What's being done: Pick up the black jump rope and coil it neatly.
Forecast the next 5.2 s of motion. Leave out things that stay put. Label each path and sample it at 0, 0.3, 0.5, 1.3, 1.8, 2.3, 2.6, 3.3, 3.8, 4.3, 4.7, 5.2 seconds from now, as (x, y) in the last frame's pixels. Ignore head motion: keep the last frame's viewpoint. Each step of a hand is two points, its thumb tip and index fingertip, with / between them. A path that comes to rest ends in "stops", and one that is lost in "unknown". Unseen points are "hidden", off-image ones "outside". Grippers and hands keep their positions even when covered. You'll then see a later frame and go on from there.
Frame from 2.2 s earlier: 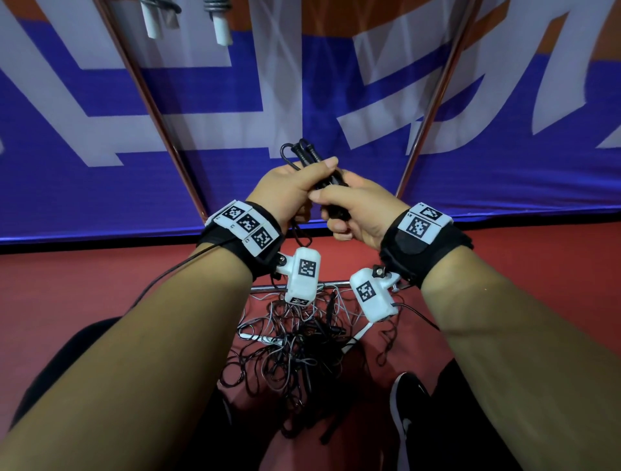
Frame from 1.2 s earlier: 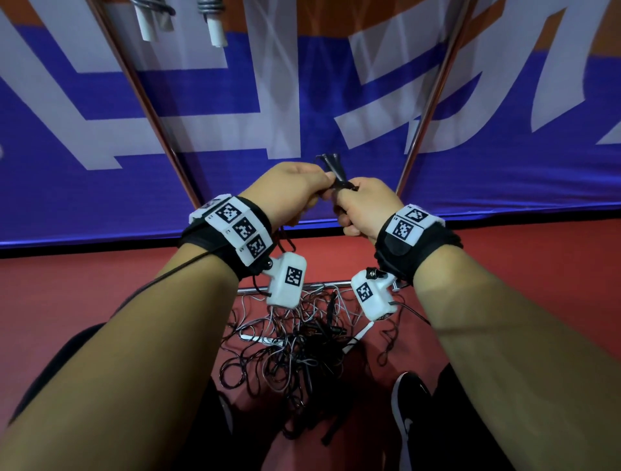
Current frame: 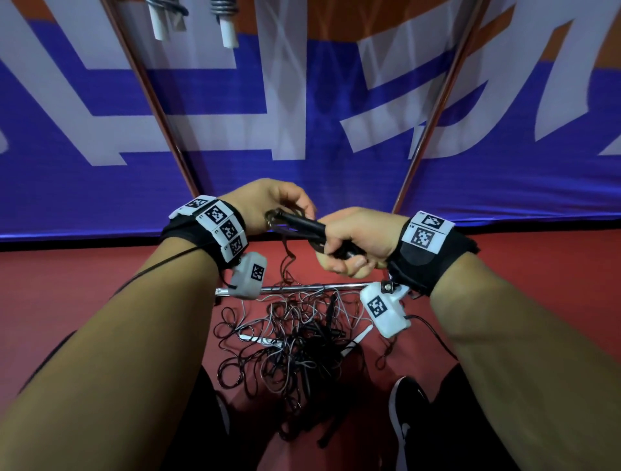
black jump rope: (312, 231) (313, 251) (329, 229) (344, 187) (324, 196) (328, 200) (316, 236) (346, 192) (348, 190) (331, 199) (314, 229) (335, 198)
left hand: (299, 227)/(309, 221) (310, 221)/(320, 217) (318, 225)/(327, 217) (324, 216)/(331, 218) (327, 222)/(305, 233) (329, 233)/(329, 223) (303, 221)/(309, 221) (323, 216)/(320, 219) (324, 226)/(330, 214) (329, 218)/(323, 213) (295, 212)/(303, 207) (307, 224)/(315, 197)
right hand: (329, 249)/(322, 259) (326, 265)/(324, 267) (335, 244)/(337, 251) (337, 182)/(337, 195) (318, 197)/(311, 211) (331, 206)/(331, 207) (324, 246)/(337, 257) (342, 205)/(342, 205) (342, 175)/(344, 197) (329, 187)/(326, 205) (317, 230)/(328, 246) (332, 195)/(337, 212)

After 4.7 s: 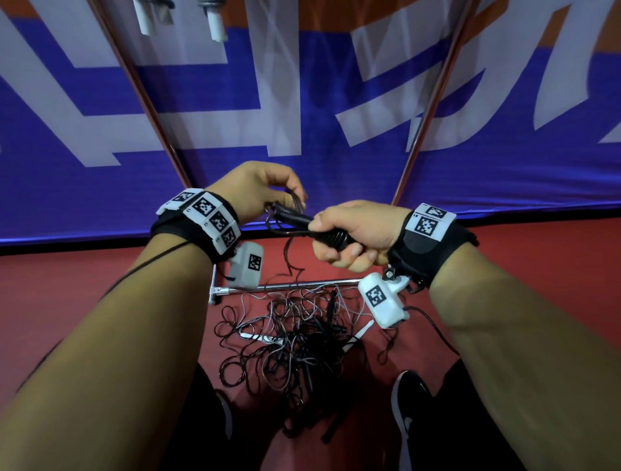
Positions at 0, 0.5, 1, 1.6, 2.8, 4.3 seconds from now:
black jump rope: (310, 225) (331, 193) (341, 178) (337, 189) (333, 205) (326, 204)
left hand: (291, 208)/(298, 203) (303, 220)/(311, 193) (326, 191)/(324, 199) (331, 195)/(323, 182) (315, 170)/(316, 173) (315, 229)/(316, 229)
right hand: (313, 226)/(325, 242) (328, 191)/(333, 208) (341, 170)/(337, 184) (333, 177)/(328, 192) (322, 173)/(324, 205) (319, 183)/(318, 206)

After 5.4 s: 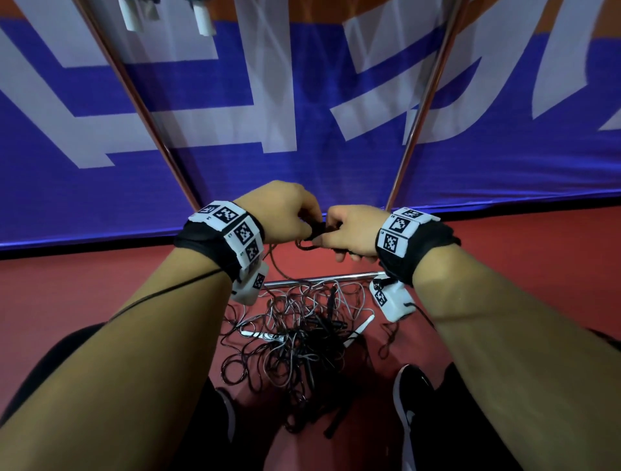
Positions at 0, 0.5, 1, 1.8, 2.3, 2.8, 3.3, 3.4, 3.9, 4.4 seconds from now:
black jump rope: (321, 231) (318, 222) (321, 209) (318, 195) (331, 185) (337, 190) (347, 179) (344, 179) (328, 197) (322, 250)
left hand: (307, 225)/(321, 221) (313, 244)/(292, 241) (295, 240)/(300, 232) (292, 198)/(285, 204) (308, 236)/(315, 223) (313, 218)/(310, 215) (319, 209)/(317, 211) (319, 213)/(317, 217) (303, 216)/(316, 212) (298, 227)/(311, 222)
right hand: (312, 237)/(331, 233) (311, 227)/(331, 220) (317, 214)/(338, 212) (323, 190)/(339, 201) (332, 180)/(348, 193) (336, 168)/(335, 185) (351, 161)/(336, 181) (340, 153)/(329, 181) (317, 172)/(313, 192) (302, 241)/(317, 253)

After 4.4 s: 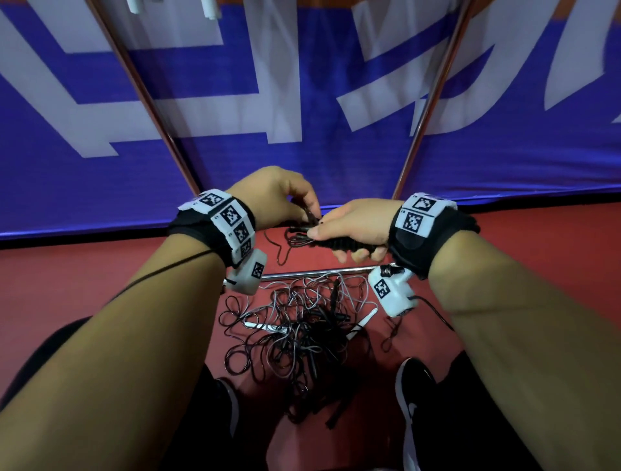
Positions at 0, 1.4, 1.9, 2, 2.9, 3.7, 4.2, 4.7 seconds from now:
black jump rope: (328, 242) (339, 195) (345, 181) (345, 180) (336, 199) (339, 195) (345, 200) (347, 189)
left hand: (304, 218)/(317, 213) (322, 219)/(304, 206) (336, 199)/(313, 193) (333, 198)/(322, 195) (306, 215)/(300, 216) (316, 234)/(315, 222) (331, 209)/(320, 217) (307, 186)/(309, 181)
right hand: (308, 232)/(322, 245) (324, 178)/(326, 193) (341, 152)/(336, 174) (341, 150)/(336, 176) (318, 178)/(324, 200) (335, 196)/(343, 201) (327, 166)/(330, 184) (334, 151)/(333, 177)

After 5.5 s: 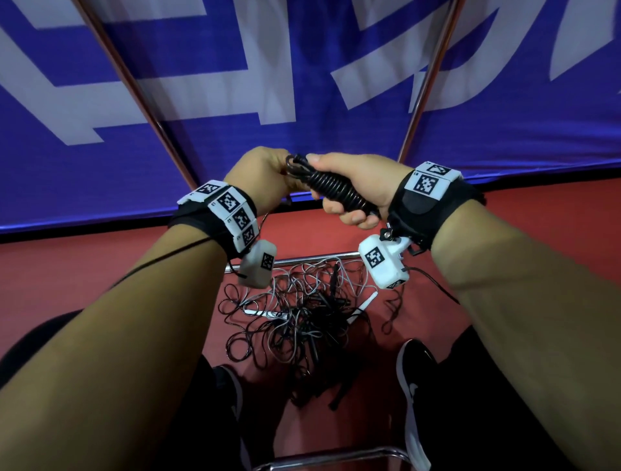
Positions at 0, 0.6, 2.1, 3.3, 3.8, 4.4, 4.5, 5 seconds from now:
black jump rope: (332, 185) (322, 190) (321, 161) (332, 183) (335, 219) (341, 193) (345, 187) (355, 162)
left hand: (305, 186)/(308, 186) (298, 179)/(319, 180) (318, 178)/(306, 179) (295, 180)/(303, 189) (308, 193)/(327, 193) (307, 192)/(307, 197) (307, 180)/(310, 187) (321, 155)/(321, 161)
right hand: (310, 156)/(314, 196) (312, 192)/(323, 198) (318, 146)/(330, 162) (305, 150)/(308, 190) (308, 207)/(323, 213) (322, 168)/(327, 174) (325, 143)/(329, 164) (345, 116)/(333, 150)

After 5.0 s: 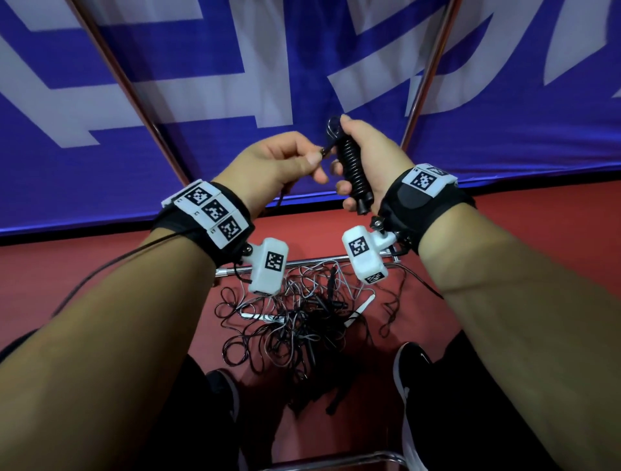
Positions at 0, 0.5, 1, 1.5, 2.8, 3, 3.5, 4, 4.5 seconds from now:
black jump rope: (351, 165) (343, 171) (350, 168) (335, 187) (338, 187) (336, 190) stops
left hand: (317, 159)/(317, 164) (291, 163)/(300, 171) (311, 177)/(305, 175) (296, 194)/(294, 195) (313, 174)/(304, 169) (313, 173)/(297, 177) (298, 168)/(295, 165) (291, 174)/(299, 155) (299, 162)/(299, 152)
right hand: (342, 120)/(329, 154) (329, 131)/(326, 151) (339, 126)/(330, 150) (318, 151)/(317, 180) (320, 143)/(313, 173) (315, 145)/(310, 171) (314, 145)/(309, 178) (317, 152)/(310, 177) (319, 148)/(310, 179)

